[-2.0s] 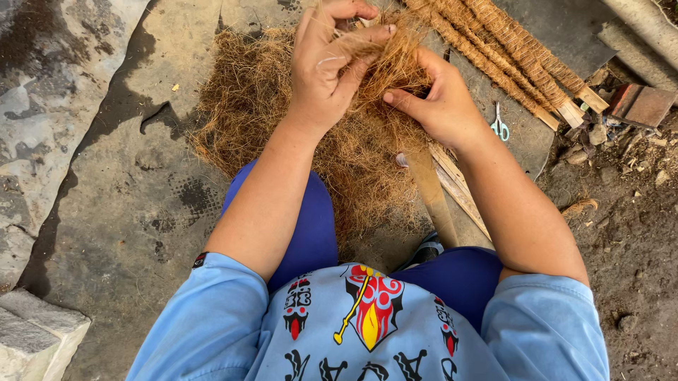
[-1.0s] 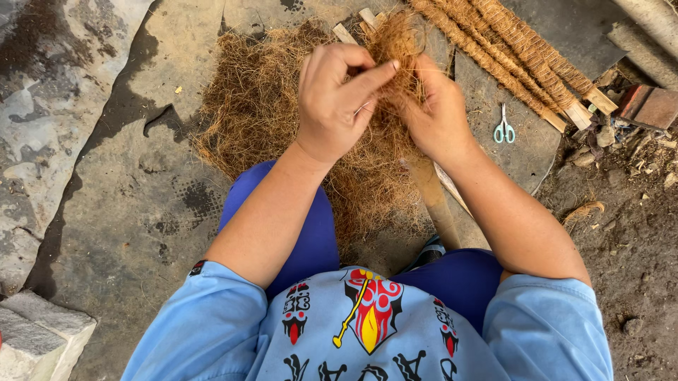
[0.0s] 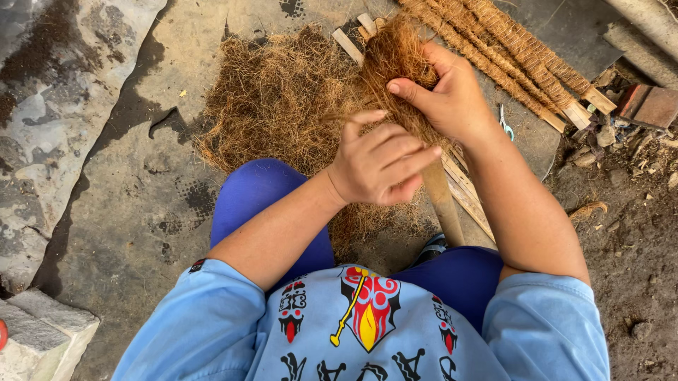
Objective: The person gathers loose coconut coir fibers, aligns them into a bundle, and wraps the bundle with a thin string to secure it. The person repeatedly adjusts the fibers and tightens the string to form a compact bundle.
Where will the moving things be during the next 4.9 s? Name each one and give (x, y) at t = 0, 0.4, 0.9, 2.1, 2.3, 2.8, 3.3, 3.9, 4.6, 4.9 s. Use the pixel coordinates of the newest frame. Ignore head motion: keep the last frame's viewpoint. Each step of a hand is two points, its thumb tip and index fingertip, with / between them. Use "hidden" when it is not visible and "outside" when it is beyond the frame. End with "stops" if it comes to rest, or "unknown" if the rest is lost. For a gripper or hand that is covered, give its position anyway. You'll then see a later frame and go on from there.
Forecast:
bamboo stick wrapped in coir fiber: (418, 119) (409, 122) (395, 134) (396, 129) (395, 130) (393, 127) (389, 130) (398, 135) (392, 128) (388, 128)
left hand: (427, 171)/(443, 149) (363, 90)/(367, 66) (376, 80)/(391, 64) (372, 91)/(404, 70) (374, 90)/(390, 76) (375, 82)/(391, 70) (377, 78)/(391, 49) (382, 92)/(404, 50) (379, 86)/(400, 54) (372, 84)/(371, 31)
right hand: (390, 86)/(393, 63) (382, 105)/(380, 73) (370, 122)/(370, 91) (459, 75)/(458, 37) (441, 122)/(424, 73) (398, 96)/(406, 93) (380, 152)/(391, 114) (412, 116)/(427, 92) (375, 120)/(393, 76) (369, 116)/(380, 78)

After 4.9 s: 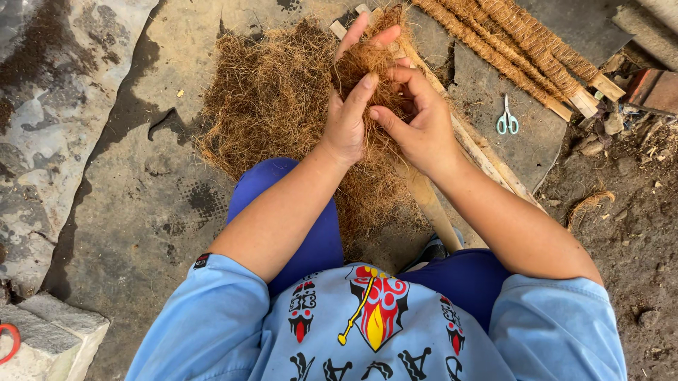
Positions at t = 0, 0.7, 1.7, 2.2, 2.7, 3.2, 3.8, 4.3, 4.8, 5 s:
left hand: (373, 82)/(371, 25) (377, 90)/(392, 71) (391, 71)/(394, 56) (357, 68)/(392, 51) (377, 66)/(387, 64) (385, 74)/(387, 73) (378, 73)/(392, 70) (396, 84)/(405, 72) (388, 79)/(394, 81) (392, 79)/(388, 96)
right hand: (370, 113)/(381, 74) (377, 109)/(385, 74) (404, 126)/(401, 116) (388, 155)/(372, 125) (415, 159)/(421, 146) (414, 106)/(422, 96) (389, 123)/(392, 111) (391, 121)/(394, 93) (414, 125)/(415, 102) (463, 104)/(455, 70)

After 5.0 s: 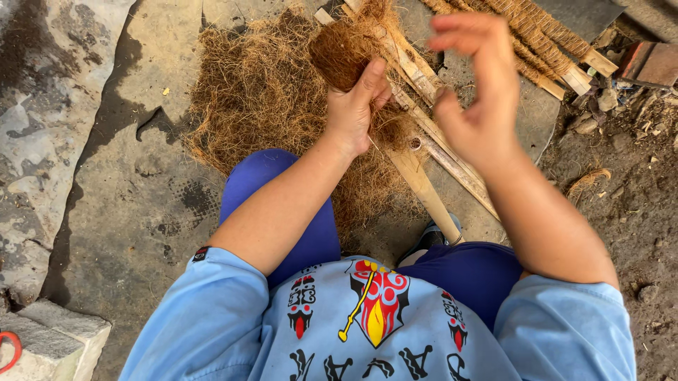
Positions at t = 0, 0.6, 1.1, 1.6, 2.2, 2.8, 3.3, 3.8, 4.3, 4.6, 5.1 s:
bamboo stick wrapped in coir fiber: (379, 116) (380, 123) (385, 124) (390, 121) (399, 113) (387, 117) (392, 117) (389, 116) (387, 114) (392, 118) (385, 118)
left hand: (380, 65)/(377, 83) (392, 89)/(384, 63) (393, 104)/(391, 85) (407, 114)/(392, 79) (348, 98)/(325, 22) (343, 51)/(356, 30) (349, 56)/(343, 30) (354, 57)/(338, 38) (348, 51)/(337, 32) (385, 73)/(384, 42) (361, 38)/(358, 24)
right hand: (451, 85)/(441, 51) (362, 72)/(348, 15) (343, 93)/(346, 77) (350, 86)/(349, 62) (366, 90)/(364, 55) (356, 101)/(356, 79) (358, 97)/(359, 67) (354, 86)/(350, 56) (365, 102)/(364, 87) (368, 95)/(368, 86) (365, 101)/(362, 93)

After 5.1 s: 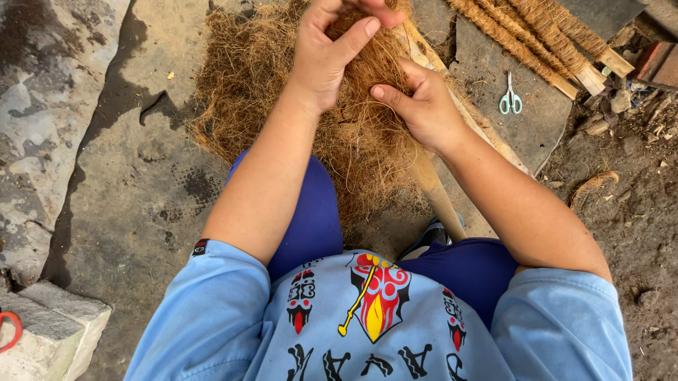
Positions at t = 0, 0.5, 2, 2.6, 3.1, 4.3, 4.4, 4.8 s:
bamboo stick wrapped in coir fiber: (394, 111) (391, 110) (378, 117) (377, 115) (384, 113) stops
left hand: (374, 26)/(372, 12) (377, 45)/(390, 35) (362, 33)/(362, 49) (359, 36)/(365, 36) (383, 50)/(385, 62) (381, 36)/(378, 68) (381, 37)/(378, 67) (373, 52)/(371, 79)
right hand: (374, 93)/(371, 84) (385, 83)/(379, 56) (369, 124)/(393, 80) (366, 119)/(379, 94) (375, 111)/(390, 89) (356, 238)/(360, 226) (362, 205)/(357, 194) (398, 116)/(407, 109)

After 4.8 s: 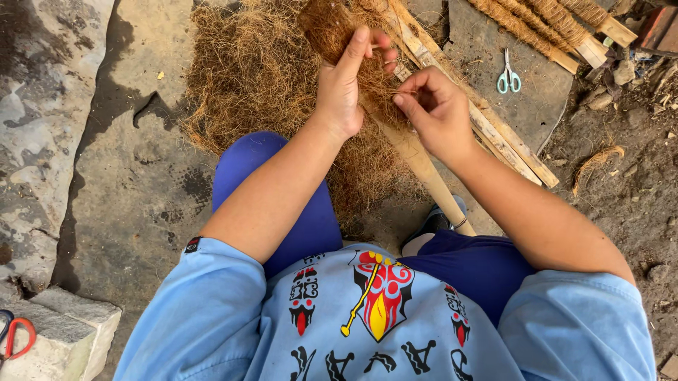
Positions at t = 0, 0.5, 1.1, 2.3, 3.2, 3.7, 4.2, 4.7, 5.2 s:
bamboo stick wrapped in coir fiber: (377, 101) (374, 102) (371, 102) (378, 106) (376, 111) (376, 111) (371, 117) (327, 162) (315, 169)
left hand: (361, 38)/(362, 66) (371, 34)/(367, 64) (360, 28)/(366, 56) (365, 34)/(368, 60) (361, 38)/(369, 60) (356, 43)/(365, 45) (370, 58)/(364, 86) (314, 111)/(315, 131) (303, 126)/(309, 140)
right hand: (392, 102)/(400, 95) (382, 123)/(391, 107) (367, 130)/(375, 126) (406, 101)/(405, 89) (387, 120)/(400, 94) (375, 109)/(377, 106) (368, 123)/(372, 110) (345, 175)/(350, 149) (321, 199)/(321, 186)

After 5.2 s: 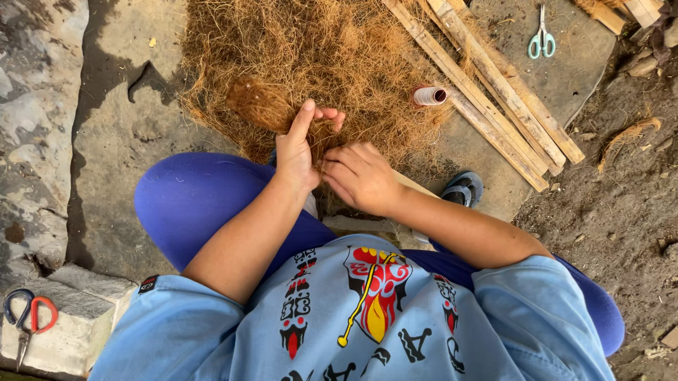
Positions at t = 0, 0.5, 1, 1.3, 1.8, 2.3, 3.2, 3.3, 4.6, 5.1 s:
bamboo stick wrapped in coir fiber: (323, 148) (314, 154) (329, 161) (332, 157) (339, 150) (339, 166) (332, 174) (335, 172) stops
loose tuft of coir fiber: hidden (357, 66) (357, 66) (350, 56) (348, 51) (393, 21) (335, 83) (361, 56) (363, 98) (391, 62)
left hand: (310, 101)/(316, 116) (295, 104)/(303, 126) (298, 114)/(305, 134) (307, 111)/(313, 130) (321, 104)/(326, 109) (316, 123)/(318, 129) (311, 137)/(314, 144) (312, 137)/(314, 143) (306, 126)/(309, 131) (308, 129)/(311, 135)
right hand: (329, 179)/(329, 166) (356, 172)/(340, 169) (347, 115)/(350, 60) (338, 59)/(343, 60) (346, 63)/(340, 44) (402, 24)/(404, 7) (359, 62)/(343, 61) (360, 32)/(360, 17) (367, 83)/(361, 56) (416, 34)/outside

